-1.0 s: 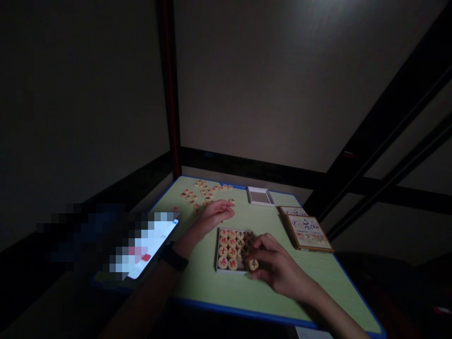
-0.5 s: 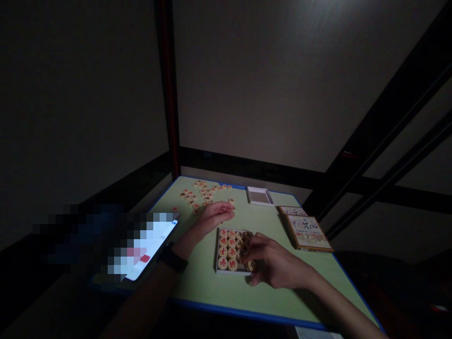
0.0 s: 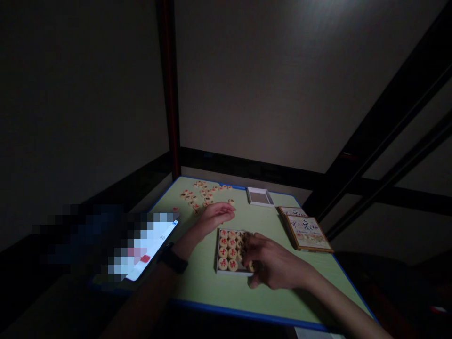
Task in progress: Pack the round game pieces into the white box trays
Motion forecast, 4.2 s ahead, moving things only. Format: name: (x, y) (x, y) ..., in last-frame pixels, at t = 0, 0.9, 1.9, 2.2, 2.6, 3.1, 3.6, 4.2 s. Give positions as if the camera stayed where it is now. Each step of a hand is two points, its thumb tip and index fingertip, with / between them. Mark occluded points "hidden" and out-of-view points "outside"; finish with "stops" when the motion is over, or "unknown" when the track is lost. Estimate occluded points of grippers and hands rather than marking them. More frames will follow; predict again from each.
round wooden game piece: hidden hidden (233, 197) (239, 209) (244, 226) (244, 252) (243, 265) (244, 266)
left hand: (235, 216)/(235, 212) (238, 224)/(240, 222) (199, 212)/(206, 209) (199, 210)/(204, 208) (194, 204)/(198, 202) (205, 207)/(208, 208) stops
right hand: (252, 293)/(248, 275) (253, 280)/(248, 266) (235, 202)/(232, 204) (241, 212)/(235, 210) (243, 230)/(240, 225) (241, 265)/(238, 257) (242, 284)/(238, 266) (244, 255)/(242, 253)

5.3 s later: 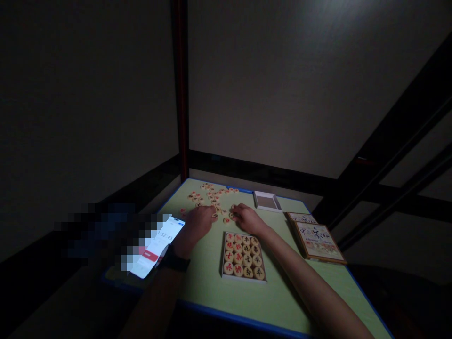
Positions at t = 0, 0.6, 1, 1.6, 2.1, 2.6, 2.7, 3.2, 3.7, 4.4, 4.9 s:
white box tray filled with pieces: (243, 257) (243, 257) (243, 257) (243, 257) (249, 254) (260, 258) (260, 258) hidden hidden hidden hidden
printed game box lid: (320, 242) (320, 242) (320, 242) (319, 244) (322, 244) (263, 236) (260, 240) (257, 250) (259, 250) stops
left hand: (213, 218)/(214, 215) (252, 278)/(253, 267) (248, 274)/(250, 257) (233, 255)/(233, 223) (235, 282)/(241, 227) (240, 224)/(240, 219) (236, 221)/(239, 223) (241, 231)/(243, 235) (246, 261)/(245, 241) (248, 260)/(247, 235) (251, 281)/(250, 235)
right hand: (234, 218)/(229, 216) (259, 222)/(254, 220) (257, 223)/(252, 223) (292, 225)/(297, 210) (302, 239)/(307, 223) (250, 234)/(249, 224) (242, 235)/(244, 230) (250, 254)/(251, 246) (268, 237)/(265, 226) (268, 242)/(262, 229) (269, 236)/(269, 245)

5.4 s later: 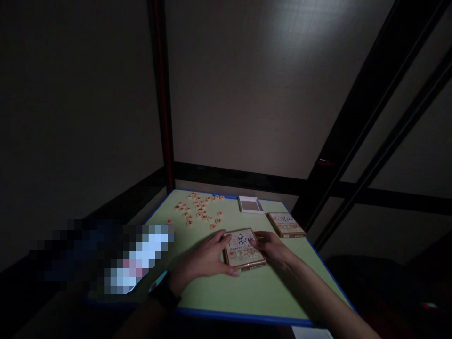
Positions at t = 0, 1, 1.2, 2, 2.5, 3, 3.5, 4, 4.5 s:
printed game box lid: (244, 249) (253, 245) (252, 242) (248, 210) stops
white box tray with brown bottom: (250, 204) (250, 204) (251, 203) (240, 232) (242, 242) (242, 241) (244, 247) (244, 250) (245, 251)
left hand: (235, 278)/(233, 236) (245, 214)/(248, 214) (242, 212)/(247, 214) (222, 249)/(233, 248) (230, 255)/(235, 256) (225, 221)/(227, 216) (214, 217)/(218, 213) (212, 215)/(215, 212) (233, 222)/(231, 228)

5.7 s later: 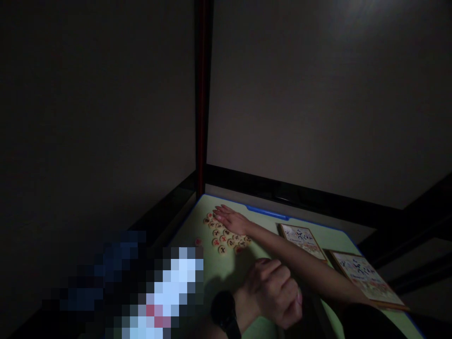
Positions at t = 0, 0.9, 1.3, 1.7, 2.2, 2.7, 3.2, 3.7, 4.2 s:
left hand: (296, 294)/(287, 296) (279, 266)/(275, 270) (227, 224)/(223, 225) (198, 254)/(199, 239) (203, 240)/(207, 233) (199, 231)/(205, 229) (209, 243)/(212, 242) (221, 250)/(224, 254) (221, 250)/(226, 253)
right hand: (216, 217)/(211, 212) (258, 236)/(250, 228) (295, 283)/(282, 272) (302, 281)/(288, 270) (304, 277)/(291, 268) (302, 278)/(289, 270) (300, 280)/(288, 271) (300, 281)/(287, 273) (300, 281)/(287, 276)

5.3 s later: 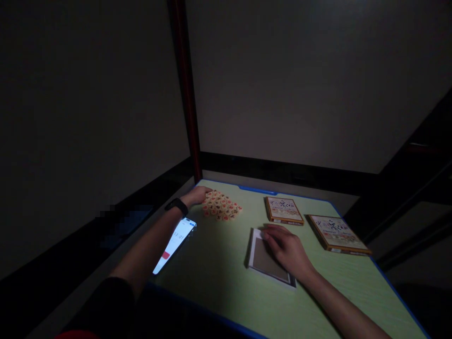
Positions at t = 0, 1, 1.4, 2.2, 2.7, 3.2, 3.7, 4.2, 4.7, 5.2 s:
round wooden game piece with black character: hidden hidden hidden hidden hidden hidden hidden (271, 219) (274, 233) (276, 232)
round wooden game piece: hidden hidden hidden hidden hidden hidden hidden hidden (264, 232) (256, 239)
left hand: (207, 197)/(214, 195) (218, 221)/(221, 220) (217, 223)/(222, 226) (214, 190)/(219, 187) (214, 193)/(220, 191) (225, 193)/(229, 194) (227, 198)/(232, 199) (270, 222)/(278, 219) (261, 238)/(269, 233) (256, 244)/(264, 242)
right hand: (266, 234)/(259, 234) (266, 234)/(260, 234) (266, 233)/(260, 234) (267, 233)/(261, 233) (267, 234)/(260, 234) (267, 233)/(260, 233) (268, 233)/(260, 233) (275, 226)/(272, 206) (270, 241)/(265, 226) (270, 233)/(268, 228)

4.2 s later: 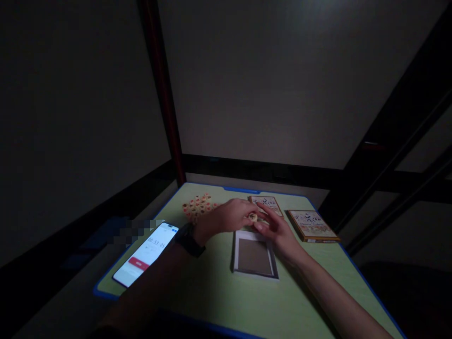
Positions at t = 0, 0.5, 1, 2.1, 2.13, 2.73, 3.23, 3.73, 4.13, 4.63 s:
round wooden game piece with black character: (253, 218) (256, 231) (258, 229) (248, 237) (247, 237) (241, 236) stops
round wooden game piece: hidden (247, 231) (240, 238) (239, 236) (238, 236) hidden hidden hidden hidden hidden
left hand: (252, 220)/(260, 217) (245, 237)/(252, 232) (240, 244)/(248, 241) (246, 248)/(242, 241) (247, 248)/(242, 242) (245, 246)/(242, 239) (220, 211)/(224, 207) (199, 208)/(200, 211) stops
right hand: (256, 224)/(253, 205) (252, 240)/(248, 225) (252, 231)/(251, 227) (243, 243)/(243, 237) (242, 244)/(241, 238) (242, 240)/(239, 236) (245, 237)/(240, 227) (257, 226)/(253, 226) stops

